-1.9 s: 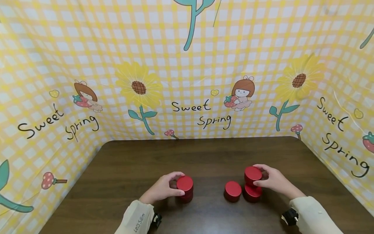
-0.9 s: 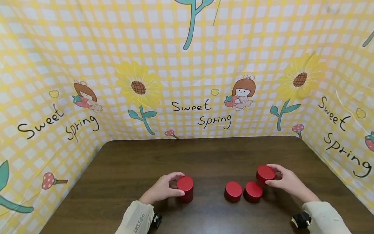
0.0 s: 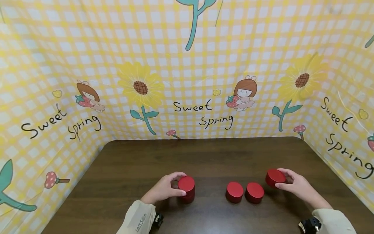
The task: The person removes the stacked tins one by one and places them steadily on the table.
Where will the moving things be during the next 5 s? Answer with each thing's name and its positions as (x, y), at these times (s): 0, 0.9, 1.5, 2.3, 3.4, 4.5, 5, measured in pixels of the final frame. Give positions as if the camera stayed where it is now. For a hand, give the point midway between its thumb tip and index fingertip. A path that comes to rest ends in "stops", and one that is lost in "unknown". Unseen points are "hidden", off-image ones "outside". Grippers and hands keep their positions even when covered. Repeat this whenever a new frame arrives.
round red tin: (276, 179) (279, 187) (278, 190) (277, 190) hidden (278, 192) (278, 192)
right hand: (269, 177) (271, 185) (271, 188) (270, 189) unknown

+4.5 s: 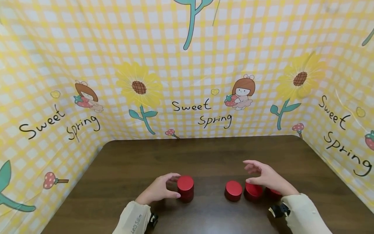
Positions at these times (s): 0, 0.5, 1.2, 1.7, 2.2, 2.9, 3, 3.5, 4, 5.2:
round red tin: (185, 185) (185, 185) (185, 185) (185, 185) (185, 185) (187, 184) (188, 183) (193, 183) (203, 180) (221, 179)
right hand: (237, 170) (204, 169) (182, 177) (178, 183) (177, 184) (180, 183) (181, 182) (185, 183) (195, 179) (212, 177)

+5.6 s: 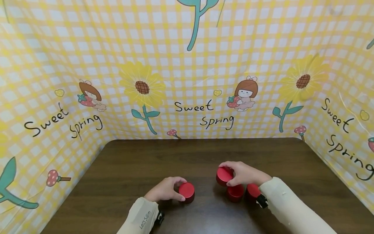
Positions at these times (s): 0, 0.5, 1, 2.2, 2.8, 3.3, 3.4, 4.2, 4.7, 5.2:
round red tin: (225, 176) (232, 174) (239, 172) (258, 171) (268, 172) (279, 172) (282, 174) (297, 181) (299, 187) (300, 191)
right hand: (217, 174) (223, 173) (230, 171) (248, 171) (258, 171) (269, 172) (272, 173) (286, 179) (288, 183) (290, 187)

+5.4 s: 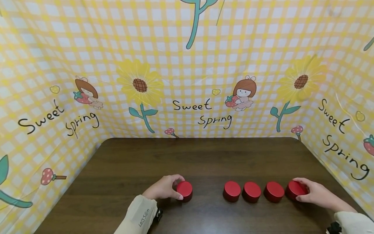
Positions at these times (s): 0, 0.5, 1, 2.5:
round red tin: (184, 191) (185, 191) (186, 191) (208, 189)
left hand: (178, 189) (179, 189) (181, 189) (201, 186)

